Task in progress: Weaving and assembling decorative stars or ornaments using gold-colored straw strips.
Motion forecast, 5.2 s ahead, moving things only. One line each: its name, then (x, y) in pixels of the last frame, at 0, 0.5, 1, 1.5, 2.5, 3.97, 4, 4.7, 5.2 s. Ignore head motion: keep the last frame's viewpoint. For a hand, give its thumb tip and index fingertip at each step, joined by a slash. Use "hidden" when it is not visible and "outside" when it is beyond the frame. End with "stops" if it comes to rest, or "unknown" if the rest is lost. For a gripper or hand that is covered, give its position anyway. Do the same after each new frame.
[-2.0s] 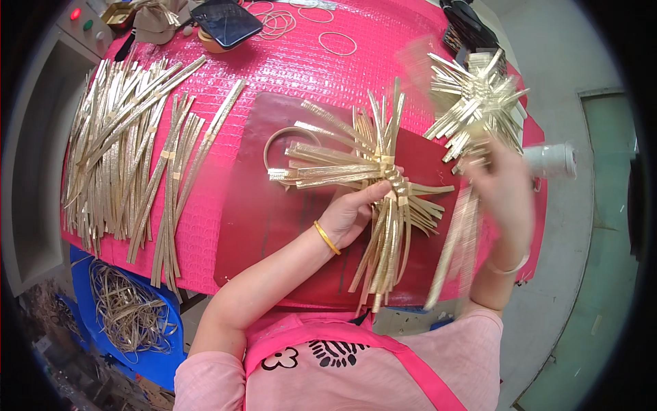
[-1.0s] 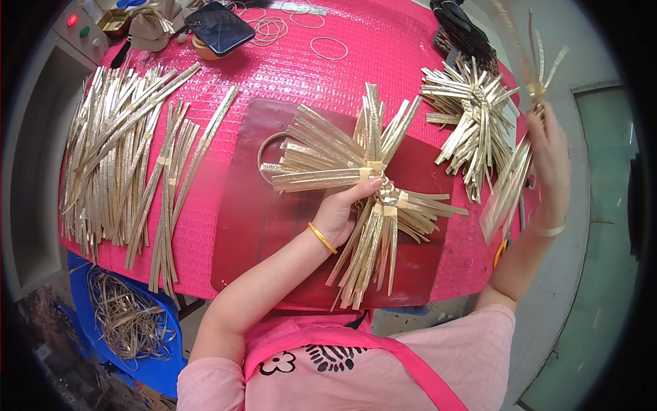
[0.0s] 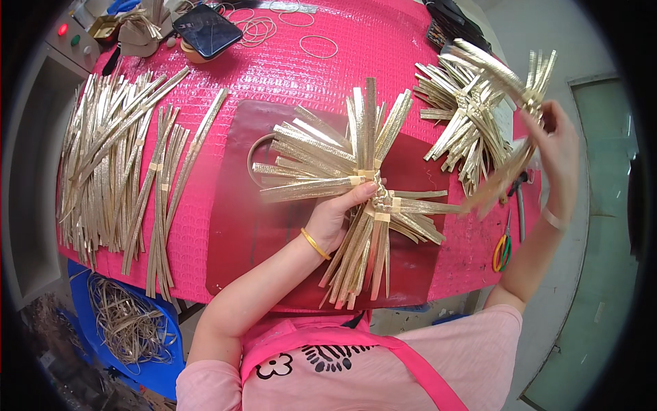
stack of woven gold strip stars: (376, 193) (382, 203) (374, 198) (369, 204) (373, 205) (363, 207) (358, 206) (364, 207) (370, 211)
woven gold strip star: hidden (468, 106) (491, 95) (372, 198) hidden hidden hidden hidden hidden
woven gold strip star: hidden hidden hidden hidden hidden hidden hidden (473, 128) (524, 163)
left hand: (369, 185)/(376, 175) (372, 194)/(385, 188) (364, 190)/(375, 181) (370, 204)/(375, 194) (370, 196)/(376, 189) (352, 196)/(359, 188) (350, 196)/(356, 188) (355, 195)/(361, 187) (361, 197)/(371, 188)
right hand: (524, 117)/(531, 115) (459, 110)/(478, 110) (485, 97)/(495, 102) (363, 222)/(375, 200) (534, 118)/(535, 126) (496, 133)/(504, 129) (502, 132)/(512, 126) (468, 135)/(481, 135) (517, 169)/(522, 157)

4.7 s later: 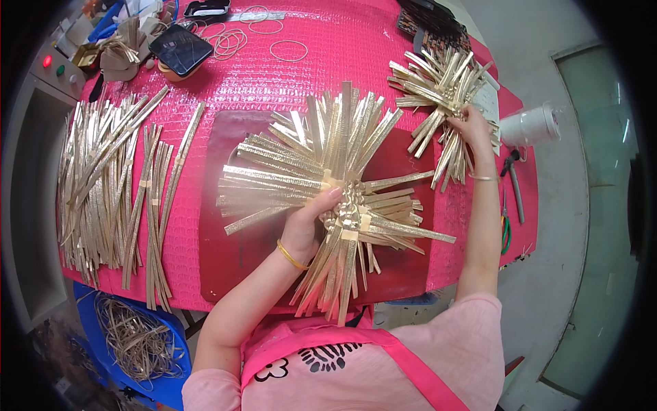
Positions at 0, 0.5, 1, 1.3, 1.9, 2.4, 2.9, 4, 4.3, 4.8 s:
stack of woven gold strip stars: (345, 201) (351, 205) (330, 214) (340, 207) (340, 205) (341, 209) (340, 207) (336, 204) (340, 201) (344, 202)
woven gold strip star: (456, 110) (508, 136) (330, 217) hidden hidden hidden hidden hidden hidden hidden
woven gold strip star: hidden hidden hidden (460, 108) (511, 93) hidden hidden hidden hidden hidden
woven gold strip star: hidden hidden hidden hidden hidden hidden hidden (471, 98) (468, 98) (518, 121)
left hand: (333, 191)/(341, 182) (339, 191)/(351, 182) (326, 209)/(339, 193) (324, 203)/(340, 192) (328, 203)/(342, 191) (321, 205)/(335, 189) (320, 204)/(330, 187) (312, 197)/(329, 187) (318, 197)/(335, 188) (324, 198)/(342, 187)
right hand: (451, 118)/(465, 117) (501, 143)/(505, 130) (336, 236)/(338, 191) (458, 111)/(470, 107) (501, 97)/(506, 89) (427, 91)/(436, 89) (461, 104)/(470, 110) (463, 107)/(471, 100) (459, 106)/(467, 92) (507, 147)/(508, 119)

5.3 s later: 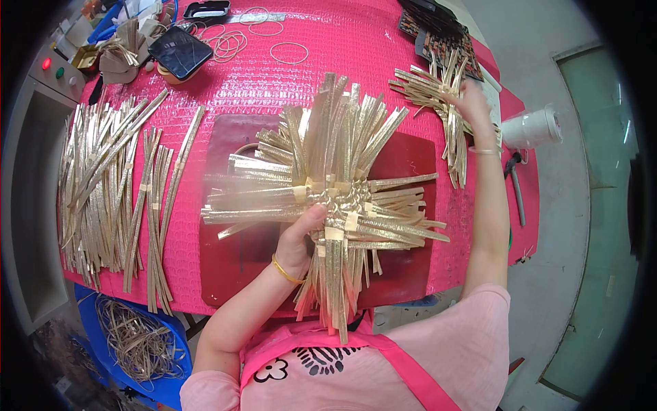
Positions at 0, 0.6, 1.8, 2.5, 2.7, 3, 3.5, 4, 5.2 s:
stack of woven gold strip stars: (338, 206) (328, 202) (330, 206) (334, 212) (322, 210) stops
woven gold strip star: (452, 95) (465, 93) hidden hidden hidden hidden hidden hidden hidden
woven gold strip star: hidden hidden (453, 106) (329, 215) hidden hidden hidden hidden hidden
woven gold strip star: hidden hidden hidden (444, 117) (444, 117) (432, 105) (462, 87) hidden hidden
woven gold strip star: hidden hidden hidden hidden hidden hidden (428, 89) (441, 82) (464, 96)
woven gold strip star: hidden hidden hidden hidden hidden hidden (444, 106) (444, 106) (465, 103)
left hand: (314, 208)/(336, 194) (308, 206)/(326, 193) (305, 202)/(325, 189) (320, 217)/(338, 203) (295, 208)/(320, 197) (291, 214)/(314, 201) (287, 216)/(312, 204) (286, 211)/(311, 200) (290, 204)/(315, 192)
right hand: (444, 95)/(461, 93) (458, 102)/(466, 98) (447, 114)/(450, 108) (312, 230)/(338, 182) (383, 176)/(375, 143) (428, 118)/(439, 111) (458, 96)/(462, 93) (436, 95)/(439, 87) (454, 106)/(454, 92)

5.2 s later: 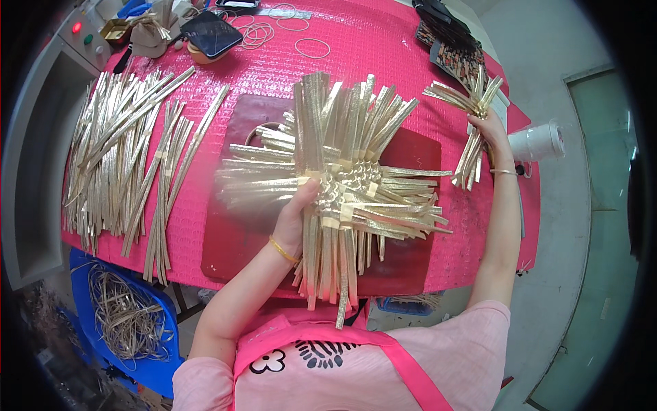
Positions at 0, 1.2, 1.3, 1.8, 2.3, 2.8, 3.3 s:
stack of woven gold strip stars: (341, 189) (362, 191) (360, 191) (338, 200) (338, 189) (342, 201) (451, 266)
woven gold strip star: (479, 108) (521, 114) (552, 140) (332, 207) hidden hidden hidden
woven gold strip star: (479, 113) (520, 121) (553, 149) (333, 214) hidden hidden hidden
left hand: (309, 180)/(333, 175) (349, 183)/(357, 181) (350, 181)/(357, 179) (330, 211)/(343, 190) (321, 194)/(334, 184) (320, 196)/(335, 191) (441, 265)/(451, 242)
right hand: (469, 117)/(471, 104) (508, 123)/(507, 118) (530, 161)/(528, 145) (325, 221)/(365, 163) (347, 158)/(342, 160) (377, 190)/(373, 160) (484, 277)/(476, 236)

